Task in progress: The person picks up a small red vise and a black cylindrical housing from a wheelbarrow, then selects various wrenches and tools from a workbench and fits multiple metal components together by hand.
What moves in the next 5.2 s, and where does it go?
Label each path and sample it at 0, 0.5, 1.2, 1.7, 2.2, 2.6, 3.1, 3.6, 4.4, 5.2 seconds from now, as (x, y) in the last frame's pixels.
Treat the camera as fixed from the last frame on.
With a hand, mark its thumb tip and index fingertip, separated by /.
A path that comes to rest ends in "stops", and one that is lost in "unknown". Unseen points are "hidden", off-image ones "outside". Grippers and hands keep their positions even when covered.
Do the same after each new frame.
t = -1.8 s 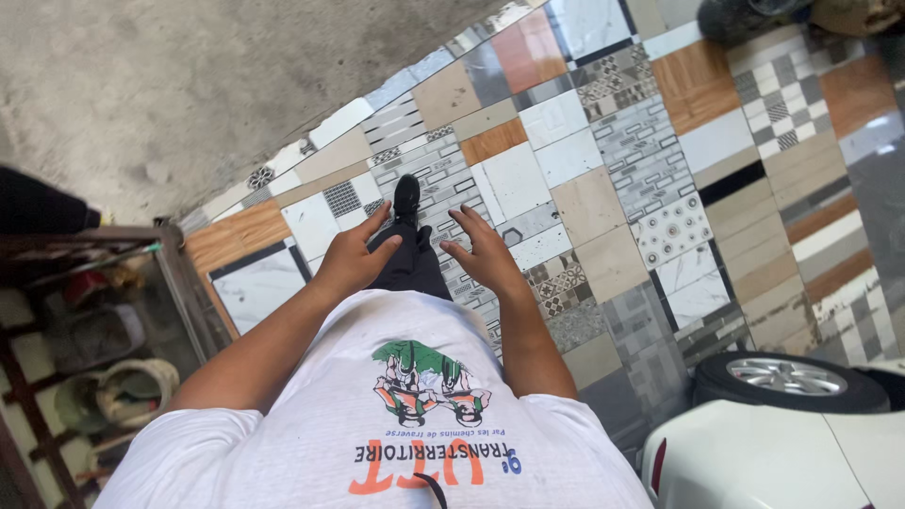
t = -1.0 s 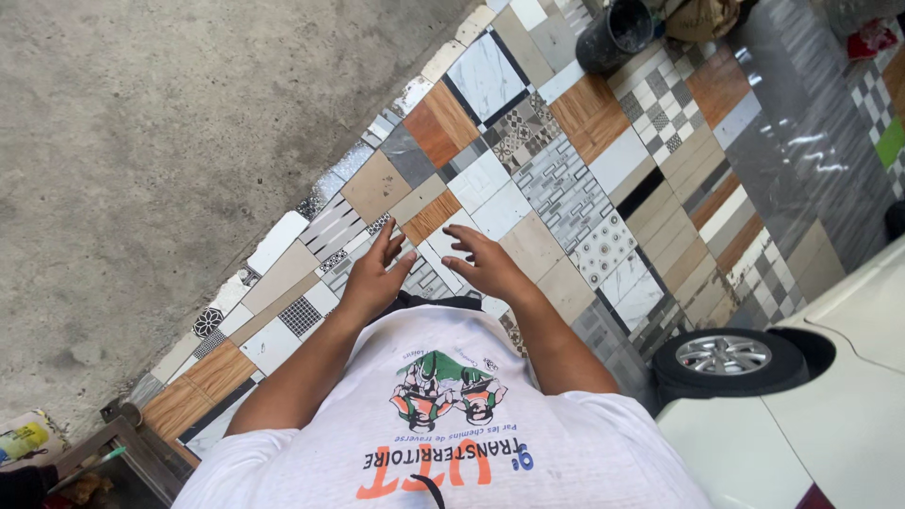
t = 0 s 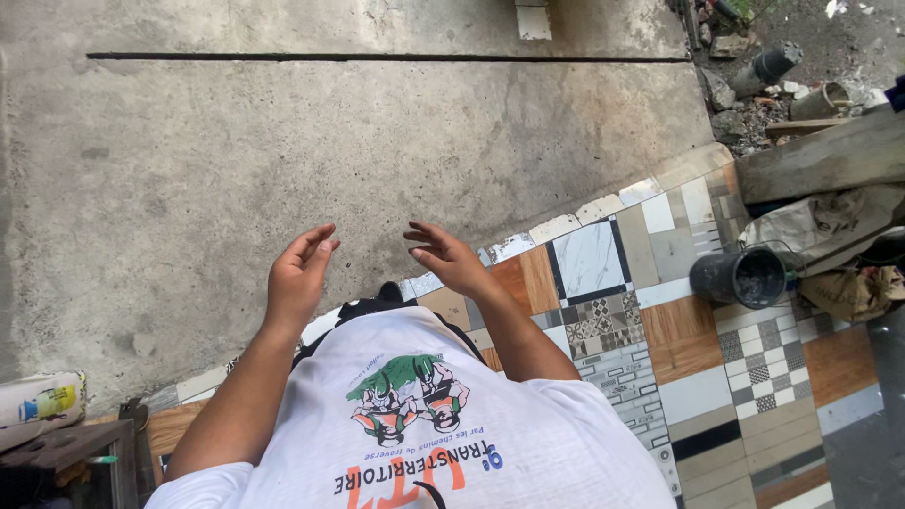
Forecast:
left hand: (326, 244)/(330, 229) (352, 166)/(359, 160) outside outside outside outside outside outside outside outside
right hand: (418, 253)/(412, 223) (449, 186)/(446, 169) (510, 44)/(512, 40) outside outside outside outside outside outside outside

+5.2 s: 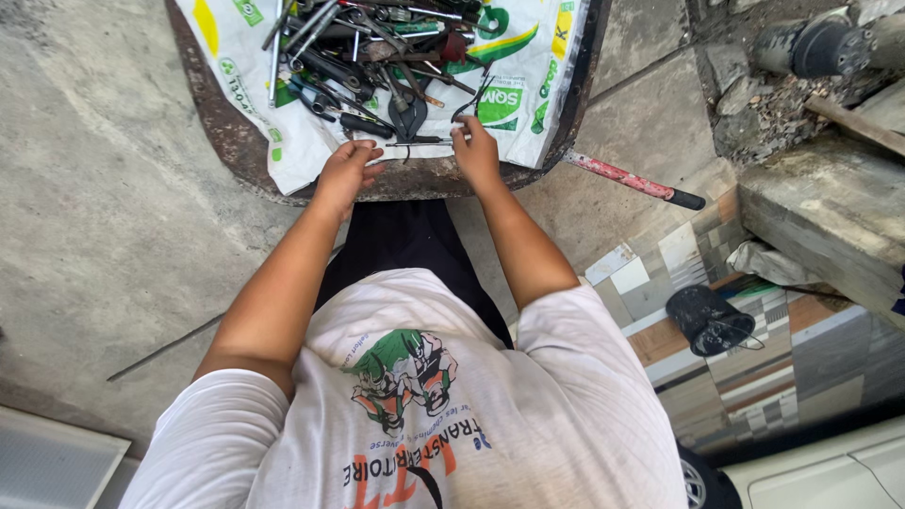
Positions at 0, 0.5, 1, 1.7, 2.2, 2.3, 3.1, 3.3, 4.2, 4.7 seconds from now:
red metal clamp vise with T-handle screws: (452, 47) (452, 48) (462, 74) (325, 203) (228, 345) (218, 370) (221, 449) (223, 468) outside outside
left hand: (367, 144)/(376, 146) (372, 157)/(376, 160) (353, 158)/(364, 160) (297, 195)/(330, 177) (206, 347)/(221, 308) (191, 373)/(205, 330) (223, 450)/(203, 421) (234, 466)/(207, 443) outside outside
right hand: (454, 131)/(457, 121) (452, 61)/(460, 62) (469, 84)/(467, 97) (351, 221)/(350, 209) (276, 346)/(262, 337) (269, 369)/(256, 360) (270, 431)/(259, 431) (267, 447)/(253, 451) (188, 484)/(176, 482) outside

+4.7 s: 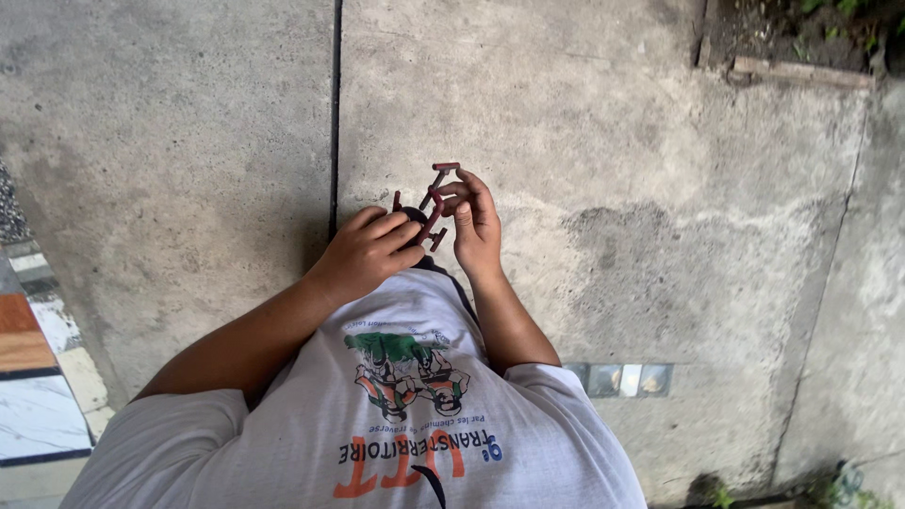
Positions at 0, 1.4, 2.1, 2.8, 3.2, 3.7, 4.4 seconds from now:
red metal clamp vise with T-handle screws: (427, 215) outside outside outside outside outside outside
left hand: (410, 255)/(415, 250) outside outside outside outside outside outside
right hand: (461, 201)/(457, 173) outside outside outside outside outside outside

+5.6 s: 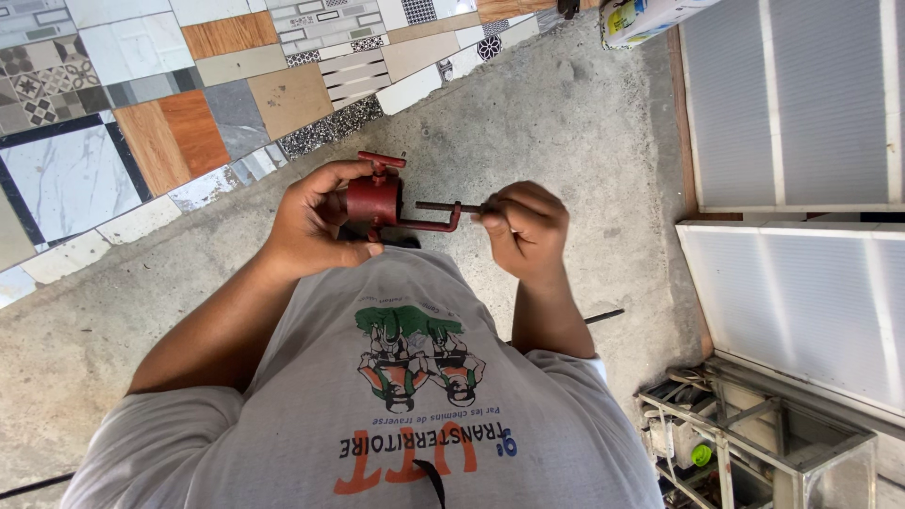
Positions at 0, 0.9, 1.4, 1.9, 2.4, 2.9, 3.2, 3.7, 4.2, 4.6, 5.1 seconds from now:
red metal clamp vise with T-handle screws: (396, 205) (397, 212) (400, 225) (393, 222) (386, 216) (378, 212) (380, 216) (339, 204) (294, 177) (288, 146) (316, 25)
left hand: (377, 248)/(376, 172) (378, 253)/(376, 179) (382, 266)/(381, 194) (375, 266)/(373, 192) (366, 257)/(362, 185) (361, 252)/(357, 179) (363, 259)/(359, 184) (326, 245)/(317, 170) (276, 219)/(277, 140) (264, 182)/(272, 111) (299, 69)/(303, 3)
right hand: (481, 215)/(482, 214) (481, 222)/(480, 224) (486, 215)/(488, 225) (493, 207)/(495, 210) (498, 206)/(499, 202) (480, 216)/(489, 201) (479, 197)/(482, 197) (452, 191)/(457, 161) (396, 184)/(404, 158) (380, 163)/(403, 120) (410, 33)/outside

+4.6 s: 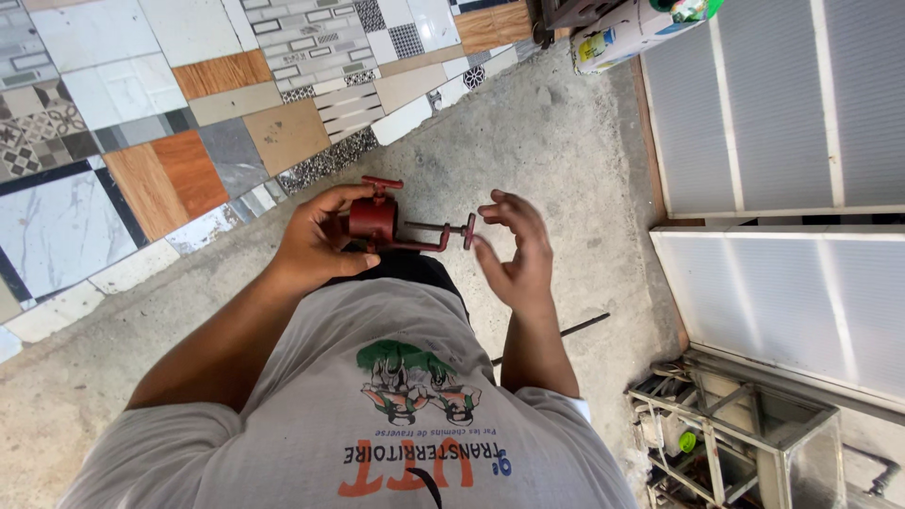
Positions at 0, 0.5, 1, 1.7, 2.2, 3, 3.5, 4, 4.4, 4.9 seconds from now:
red metal clamp vise with T-handle screws: (392, 223) (409, 117) outside outside outside outside outside outside outside outside
left hand: (374, 257)/(376, 194) (391, 153)/(389, 94) outside outside outside outside outside outside outside outside
right hand: (480, 235)/(508, 202) (490, 119)/(505, 82) outside outside outside outside outside outside outside outside

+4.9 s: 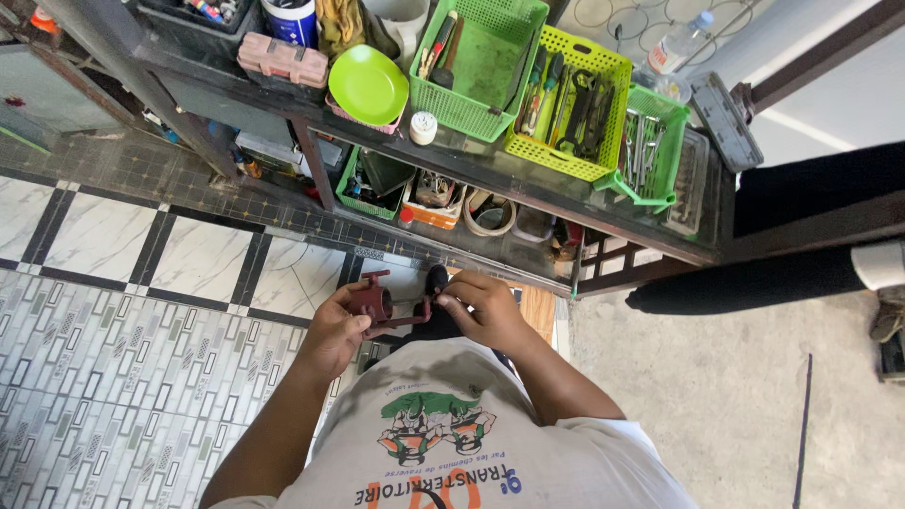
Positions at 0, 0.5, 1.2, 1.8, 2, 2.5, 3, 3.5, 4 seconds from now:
red metal clamp vise with T-handle screws: (382, 304) (417, 176) (447, 89) (435, 59) (433, 71) (428, 67) (430, 63) (431, 70) (430, 79)
left hand: (365, 318)/(372, 286) (402, 189)/(403, 167) (431, 102)/(431, 90) (418, 77)/(423, 58) (417, 80)/(423, 60) (411, 73)/(419, 52) (414, 61)/(422, 45) (416, 67)/(424, 48) (416, 71)/(423, 52)
right hand: (440, 304)/(442, 292) (465, 173)/(474, 168) (505, 76)/(501, 57) (489, 51)/(499, 37) (482, 80)/(493, 83) (479, 83)/(490, 89) (485, 80)/(489, 84) (482, 93)/(484, 91) (481, 101)/(483, 110)

